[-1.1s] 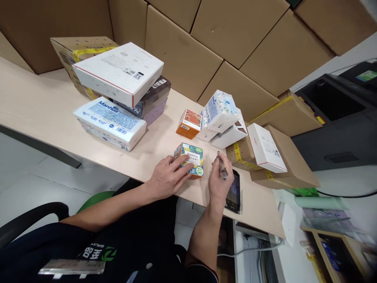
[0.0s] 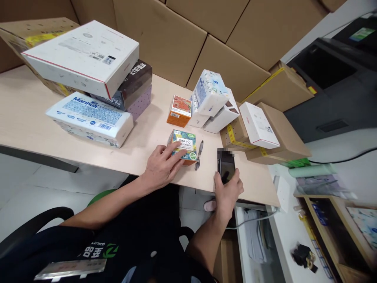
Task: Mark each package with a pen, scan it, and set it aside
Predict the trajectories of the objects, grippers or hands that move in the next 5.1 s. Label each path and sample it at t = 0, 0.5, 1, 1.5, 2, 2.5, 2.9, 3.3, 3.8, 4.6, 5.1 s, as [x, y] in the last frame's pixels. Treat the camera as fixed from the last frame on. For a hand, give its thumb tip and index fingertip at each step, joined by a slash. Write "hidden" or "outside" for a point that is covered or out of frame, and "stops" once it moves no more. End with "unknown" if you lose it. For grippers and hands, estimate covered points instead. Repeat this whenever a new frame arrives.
small colorful box with orange sides: [183, 146] [184, 146] [175, 145] [175, 144] [175, 145] [174, 144] [175, 144] [175, 144] [183, 147] [183, 146] [185, 98]
black handheld scanner: [226, 166] [210, 152] [190, 150] [190, 149] [191, 150] [191, 150] [191, 150] [192, 150] [229, 167] [230, 171] [230, 171]
left hand: [182, 160]/[186, 151] [180, 160]/[187, 150] [178, 159]/[178, 139] [178, 159]/[179, 138] [178, 159]/[180, 138] [178, 159]/[179, 138] [178, 159]/[180, 138] [178, 159]/[180, 138] [178, 159]/[179, 140] [164, 158]/[168, 140] [66, 131]/[43, 112]
right hand: [218, 172]/[237, 169] [200, 167]/[226, 156] [182, 164]/[205, 150] [181, 164]/[205, 150] [181, 165]/[205, 150] [181, 164]/[206, 150] [180, 165]/[206, 150] [181, 165]/[206, 150] [220, 172]/[244, 170] [170, 159]/[184, 145] [173, 100]/[185, 92]

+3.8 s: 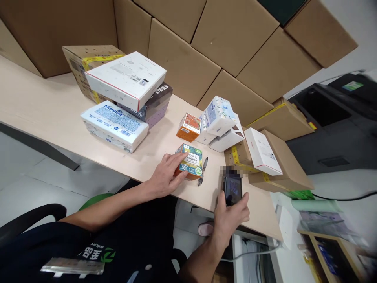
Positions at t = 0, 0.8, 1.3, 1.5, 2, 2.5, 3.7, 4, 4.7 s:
small colorful box with orange sides: [190, 160] [190, 159] [197, 117] stops
pen: [203, 171] [203, 171] [203, 171] [203, 171] [203, 171] [203, 171] [223, 172] [240, 175] [219, 162]
blue and white Manhua tissue pack: [115, 126] [115, 126] [115, 126] [119, 127] [178, 151] [186, 155] [188, 160] [187, 159] [185, 159]
left hand: [186, 172]/[189, 153] [174, 168]/[180, 152] [99, 132]/[87, 115] [95, 116]/[78, 102] [161, 157]/[161, 142] [171, 154]/[173, 141] [177, 178]/[186, 175] [188, 172]/[195, 165] [188, 175]/[194, 165]
right hand: [223, 191]/[247, 193] [177, 171]/[192, 159] [188, 117]/[199, 112] [174, 134]/[182, 126] [189, 164]/[195, 155] [204, 169]/[205, 161] [226, 171]/[223, 163] [229, 166]/[231, 168] [207, 157]/[202, 157]

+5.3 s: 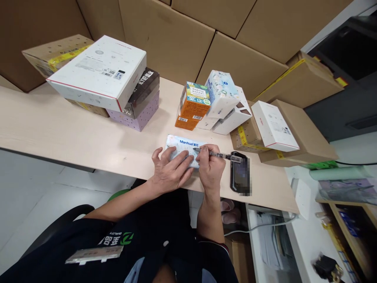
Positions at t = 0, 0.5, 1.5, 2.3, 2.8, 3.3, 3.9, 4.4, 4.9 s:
pen: [218, 155] [233, 159] [202, 164] stops
black handheld scanner: [240, 173] [240, 173] [238, 168] [196, 152] [195, 153] [195, 153] [195, 152] [195, 151] [234, 167]
blue and white Manhua tissue pack: [187, 151] [188, 152] [188, 148] [175, 144] [175, 144] [174, 144] [175, 143] [175, 142] [187, 148]
left hand: [191, 167]/[193, 157] [187, 167]/[193, 157] [185, 162]/[191, 157] [179, 162]/[181, 145] [179, 161]/[182, 144] [179, 161]/[182, 144] [179, 160]/[183, 143] [179, 161]/[182, 143] [178, 162]/[183, 147]
right hand: [205, 148]/[198, 154] [225, 150]/[224, 143] [229, 174]/[248, 170] [186, 166]/[209, 153] [186, 168]/[209, 154] [186, 168]/[208, 153] [186, 167]/[208, 152] [186, 167]/[210, 152] [222, 175]/[248, 168]

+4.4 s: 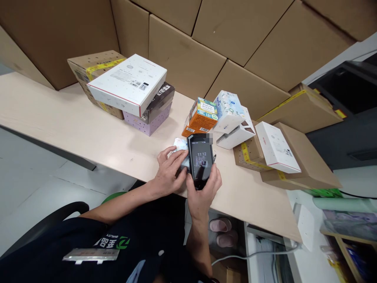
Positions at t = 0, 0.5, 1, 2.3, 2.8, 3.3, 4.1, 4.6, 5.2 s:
black handheld scanner: [200, 160] [237, 181] [237, 184] [239, 187] stops
blue and white Manhua tissue pack: [182, 149] [193, 156] [193, 157] hidden [262, 117] stops
flat white box with red trim: [128, 83] [128, 83] [128, 83] [128, 83] [128, 83] [119, 83] [190, 149] [182, 155] [183, 156]
left hand: [184, 167]/[189, 151] [182, 169]/[190, 155] [182, 168]/[188, 154] [158, 151]/[158, 138] [147, 136]/[125, 114] [138, 113]/[103, 80] [167, 150]/[164, 122] [155, 157]/[163, 138] [166, 153]/[165, 138]
right hand: [189, 174]/[214, 162] [223, 188]/[250, 184] [223, 187]/[246, 180] unknown

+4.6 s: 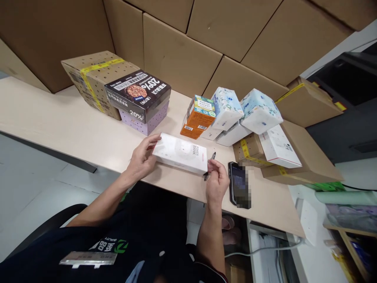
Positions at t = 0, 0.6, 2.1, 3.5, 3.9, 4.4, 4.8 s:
pen: [210, 166] [219, 156] [267, 179] [229, 176] [229, 177] [240, 185] [215, 172]
flat white box with red trim: [181, 153] [183, 154] [192, 156] [195, 167] [195, 167] [195, 160] [192, 153]
left hand: [153, 156]/[161, 137] [165, 152]/[163, 137] [161, 160]/[156, 137] [164, 177]/[179, 175] [169, 178]/[180, 175] [169, 169]/[177, 166] [166, 162]/[173, 157]
right hand: [215, 170]/[210, 160] [212, 166]/[211, 157] [240, 173]/[239, 165] [207, 169]/[203, 175] [207, 170]/[203, 174] [227, 173]/[230, 165] [216, 175]/[215, 161]

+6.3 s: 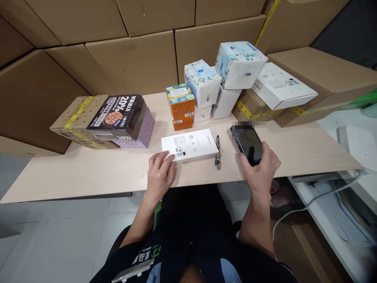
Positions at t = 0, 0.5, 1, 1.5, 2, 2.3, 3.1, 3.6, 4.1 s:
black handheld scanner: [248, 144] [198, 148] [197, 147] [198, 147] [197, 147] [197, 148] [260, 148] [263, 150] [263, 150]
flat white box with red trim: [190, 145] [180, 145] [179, 145] [180, 145] [179, 145] [179, 145] [189, 144] [189, 145] [184, 144]
left hand: [173, 164]/[175, 156] [188, 165]/[185, 148] [191, 167]/[186, 148] [191, 167]/[186, 148] [190, 166]/[186, 148] [187, 165]/[182, 148] [185, 164]/[181, 148] [174, 157]/[156, 143] [162, 163]/[142, 148]
right hand: [239, 154]/[261, 141] [197, 162]/[212, 145] [197, 162]/[209, 145] [198, 162]/[211, 144] [197, 162]/[210, 144] [197, 162]/[211, 144] [250, 155]/[273, 146] [219, 151]/[224, 143] [213, 149]/[217, 144]

